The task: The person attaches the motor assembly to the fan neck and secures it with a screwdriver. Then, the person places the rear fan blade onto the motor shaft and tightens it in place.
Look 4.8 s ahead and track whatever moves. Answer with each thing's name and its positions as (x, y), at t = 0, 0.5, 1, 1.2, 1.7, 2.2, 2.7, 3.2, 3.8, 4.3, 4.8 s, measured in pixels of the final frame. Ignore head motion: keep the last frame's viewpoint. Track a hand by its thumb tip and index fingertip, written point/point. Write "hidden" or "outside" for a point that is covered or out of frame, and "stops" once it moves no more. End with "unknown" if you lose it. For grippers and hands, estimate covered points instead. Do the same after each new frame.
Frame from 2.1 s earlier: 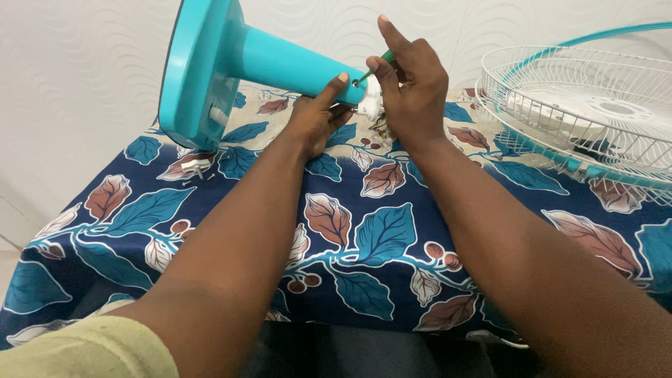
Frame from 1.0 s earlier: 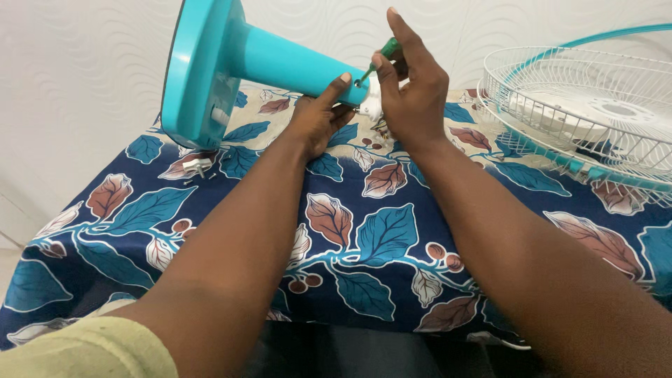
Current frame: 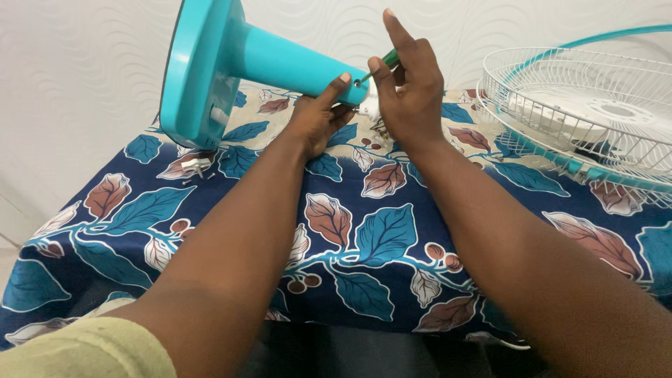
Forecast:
right hand: (372, 63)/(389, 17) (367, 63)/(388, 15) (372, 61)/(389, 55) (373, 59)/(396, 61) (364, 62)/(394, 73) (362, 66)/(376, 52) (356, 64)/(387, 71) (361, 64)/(390, 66) (369, 67)/(387, 56) (358, 65)/(374, 67) (359, 64)/(379, 67)

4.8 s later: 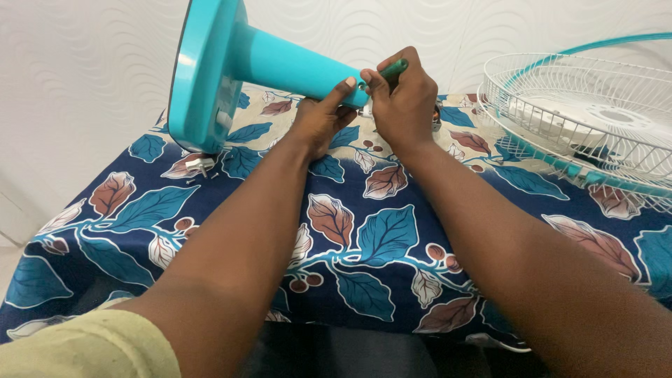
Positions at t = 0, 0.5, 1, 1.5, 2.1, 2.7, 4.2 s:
teal table fan body with exposed motor: (290, 66) (291, 65) (291, 78) (285, 80) (268, 79) (263, 81) (266, 85)
green-handled screwdriver: (390, 72) (463, 52) (462, 86) (459, 88) (442, 83) (442, 81) (450, 84)
left hand: (351, 80)/(352, 84) (350, 77)/(351, 88) (346, 84)/(348, 96) (340, 83)/(343, 96) (326, 78)/(329, 97) (314, 66)/(321, 88) (317, 72)/(313, 76)
right hand: (363, 66)/(383, 70) (451, 44)/(449, 62) (420, 89)/(447, 100) (415, 86)/(431, 100) (407, 76)/(425, 90) (403, 76)/(414, 91) (414, 64)/(426, 91)

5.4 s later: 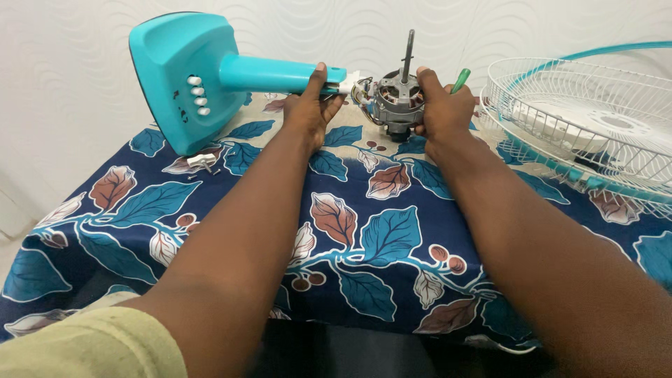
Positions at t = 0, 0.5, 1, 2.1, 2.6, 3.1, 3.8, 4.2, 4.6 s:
green-handled screwdriver: (460, 82) (456, 84) (456, 88) (444, 78) (442, 77) (453, 78) (442, 99) stops
left hand: (322, 66)/(324, 79) (325, 68)/(328, 81) (321, 65)/(328, 78) (346, 68)/(359, 88) stops
right hand: (422, 67)/(435, 91) (426, 62)/(435, 96) (426, 62)/(422, 93) (426, 63)/(422, 89) (428, 63)/(421, 89) (443, 68)/(433, 86) (422, 111)/(432, 118) (424, 107)/(426, 121) (423, 106)/(422, 118)

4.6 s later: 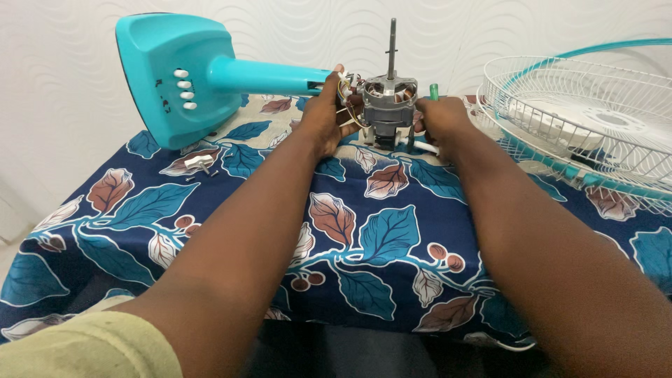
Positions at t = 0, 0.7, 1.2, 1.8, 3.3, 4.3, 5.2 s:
green-handled screwdriver: (435, 94) (433, 91) (439, 87) (433, 82) (445, 85) (437, 93) (431, 102)
left hand: (339, 68)/(354, 90) (338, 68)/(353, 91) (339, 70)/(355, 91) (337, 72)/(351, 78) (331, 83)/(348, 92) stops
right hand: (419, 106)/(417, 117) (418, 99)/(415, 114) (421, 87)/(416, 98) (417, 81)/(411, 96) (422, 88)/(417, 97) (406, 107)/(405, 110) (407, 91)/(402, 110)

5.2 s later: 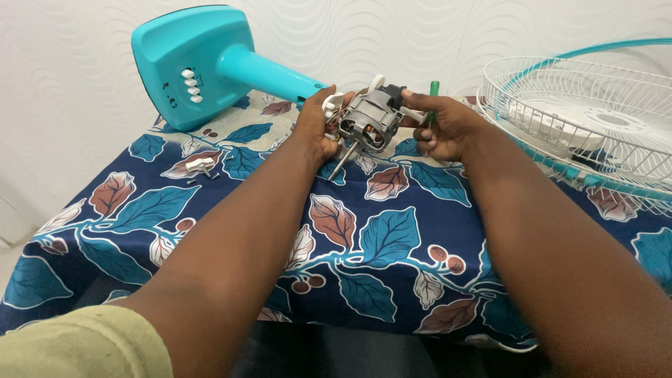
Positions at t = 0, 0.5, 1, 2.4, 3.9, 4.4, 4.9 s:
green-handled screwdriver: (433, 103) (436, 97) (430, 99) (419, 98) (427, 105) (425, 97) (442, 105)
left hand: (333, 86)/(354, 94) (337, 89)/(356, 98) (336, 90)/(356, 99) (323, 101)/(322, 123) (398, 109)/(383, 93) (404, 108)/(383, 95) (395, 107)/(384, 94)
right hand: (408, 92)/(404, 111) (413, 87)/(407, 108) (399, 95)/(399, 115) (399, 95)/(406, 116) (415, 93)/(409, 108) (402, 109)/(402, 112) (421, 129)/(428, 131)

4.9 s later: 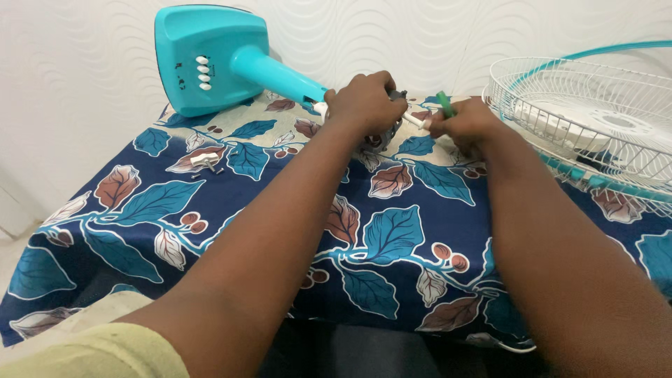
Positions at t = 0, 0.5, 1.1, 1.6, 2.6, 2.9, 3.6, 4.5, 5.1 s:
green-handled screwdriver: (446, 106) (427, 117) (451, 81) (446, 83) (441, 86) (450, 75) (445, 92) (444, 93) (440, 105)
right hand: (424, 129)/(431, 132) (416, 144)/(419, 138) (416, 96)/(417, 92) (410, 103)/(414, 97) (407, 99)/(411, 98) (430, 83)/(427, 88) (442, 87)/(442, 91) (443, 86)/(442, 90) (433, 104)/(436, 104)

